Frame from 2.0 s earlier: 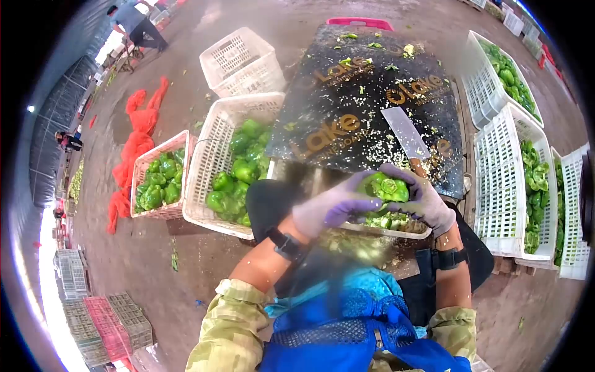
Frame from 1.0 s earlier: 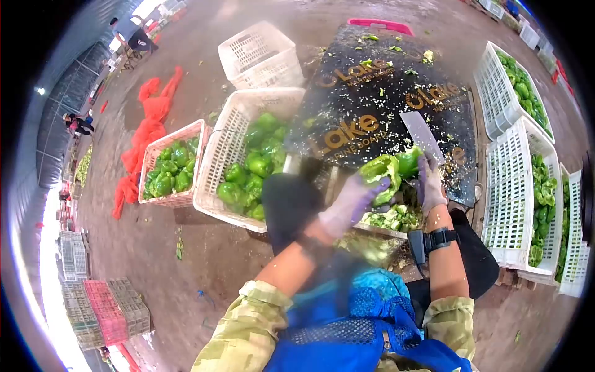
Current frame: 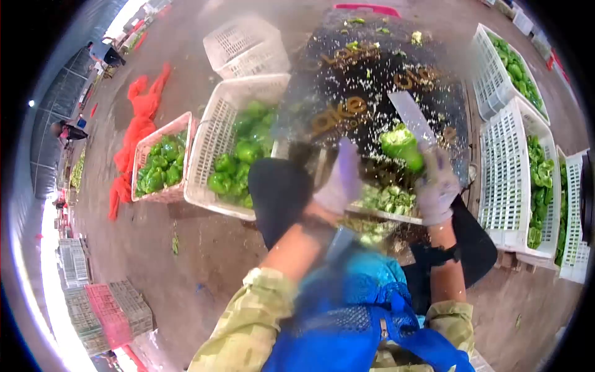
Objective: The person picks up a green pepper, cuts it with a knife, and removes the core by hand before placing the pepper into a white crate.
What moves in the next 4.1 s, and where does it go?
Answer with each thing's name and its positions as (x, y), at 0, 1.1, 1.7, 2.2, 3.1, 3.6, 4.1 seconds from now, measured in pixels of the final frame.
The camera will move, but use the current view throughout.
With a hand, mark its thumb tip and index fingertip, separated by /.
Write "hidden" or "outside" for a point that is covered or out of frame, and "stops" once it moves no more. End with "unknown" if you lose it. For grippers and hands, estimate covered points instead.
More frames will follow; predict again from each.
green bell pepper: (400, 145) (398, 142) (398, 142) (348, 118) (387, 164) (378, 179) (378, 187)
left hand: (363, 164)/(370, 145) (375, 144)/(387, 151) (363, 141)/(372, 146) (336, 122)/(331, 118) (378, 144)/(392, 137) (381, 162)/(396, 151) (389, 186)/(398, 161)
right hand: (426, 167)/(419, 142) (446, 137)/(453, 120) (392, 158)/(396, 140) (356, 121)/(363, 103) (394, 172)/(388, 153) (386, 195)/(381, 168) (372, 209)/(374, 178)

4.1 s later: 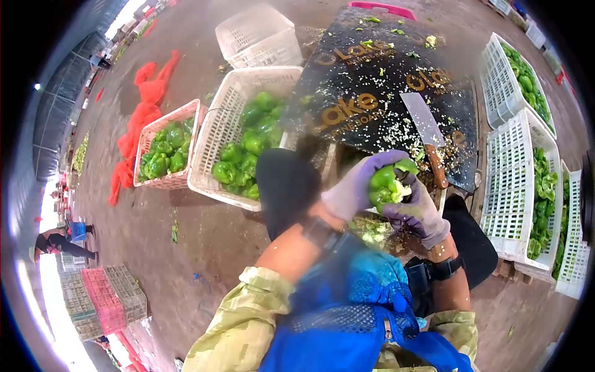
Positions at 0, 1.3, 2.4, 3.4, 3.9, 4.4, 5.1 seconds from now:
cleaver with wooden handle: (426, 127) (426, 127) (426, 127) (426, 123) (423, 120) (427, 118) (451, 134)
green bell pepper: (389, 184) (365, 176) (449, 163) hidden hidden hidden hidden
green bell pepper: hidden hidden hidden hidden hidden (244, 128) (384, 117)
left hand: (400, 183)/(410, 160) (369, 174)/(379, 149) (347, 132)/(373, 134) (226, 138)/(226, 135) (284, 156)/(275, 145) (230, 136)/(235, 115) (389, 116)/(378, 92)
right hand: (383, 205)/(385, 175) (411, 171)/(402, 146) (443, 182)/(449, 148) (432, 163)/(441, 143) (435, 167)/(437, 144) (435, 158)/(443, 138) (448, 167)/(454, 157)

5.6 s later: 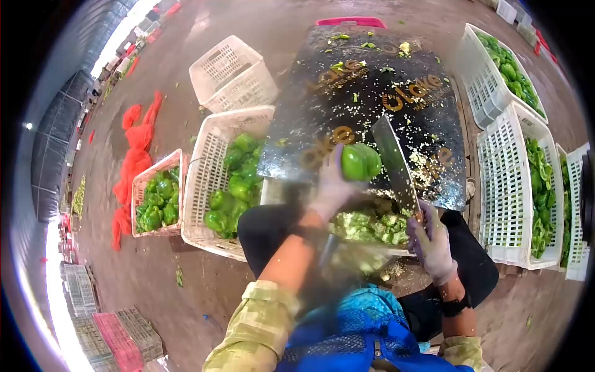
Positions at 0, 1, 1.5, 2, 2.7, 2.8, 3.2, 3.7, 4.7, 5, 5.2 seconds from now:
cleaver with wooden handle: (397, 169) (358, 159) (346, 153) (390, 126) (373, 151) (380, 152) (379, 155) (365, 151) (444, 158) stops
green bell pepper: (360, 163) (354, 162) (350, 160) (382, 138) (395, 133) stops
large green bell pepper: hidden hidden hidden hidden (247, 170) (253, 168) (256, 172) (210, 158) (386, 202) (376, 204) (361, 219)
left hand: (364, 182)/(340, 144) (352, 180)/(328, 146) (351, 179)/(331, 150) (366, 152)/(348, 127) (244, 173)/(241, 163) (251, 168)/(249, 160) (253, 177)/(249, 170) (199, 155)/(213, 145) (382, 231)/(385, 171) (345, 183)/(376, 180) (350, 194)/(372, 191)
right hand: (412, 219)/(414, 204) (370, 197)/(380, 191) (360, 186)/(366, 176) (387, 168)/(393, 156) (368, 181)/(375, 168) (375, 182)/(381, 169) (371, 183)/(376, 175) (364, 183)/(372, 169) (397, 216)/(391, 184) (380, 237)/(385, 183) (369, 245)/(368, 207)

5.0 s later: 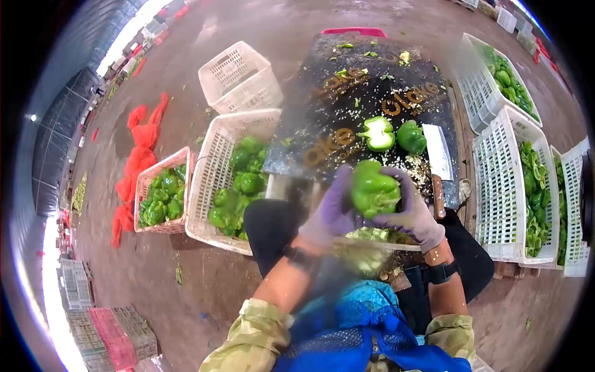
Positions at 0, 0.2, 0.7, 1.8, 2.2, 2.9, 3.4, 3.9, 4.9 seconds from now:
large green bell pepper: (375, 190) (361, 205) (354, 198) (357, 198) (369, 204) (454, 190) hidden hidden hidden
green pepper stem-end piece: hidden hidden hidden (388, 163) (388, 163) (388, 163) (383, 173) (381, 192) (384, 196)
left hand: (348, 170)/(375, 170) (351, 182)/(371, 181) (353, 186)/(355, 178) (326, 173)/(353, 166) (337, 182)/(361, 174) (339, 191)/(341, 176) (350, 187)/(350, 177) (379, 194)/(382, 176) (383, 195)/(378, 190)
right hand: (379, 219)/(383, 172) (369, 227)/(367, 193) (361, 219)/(372, 200) (362, 202)/(373, 171) (395, 199)/(398, 173) (469, 196)/(474, 184) (396, 178)/(391, 159) (394, 211)/(384, 184) (394, 191)/(391, 192)

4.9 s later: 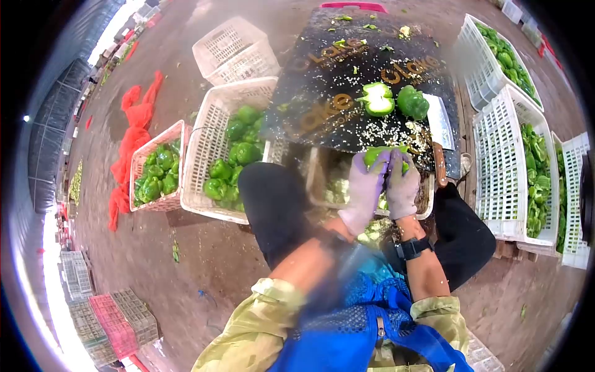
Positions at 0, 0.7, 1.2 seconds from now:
left hand: (385, 155)/(379, 151) (363, 139)/(378, 144) (349, 126)/(371, 129)
right hand: (395, 152)/(392, 154) (398, 148)/(397, 142) (419, 147)/(410, 146)

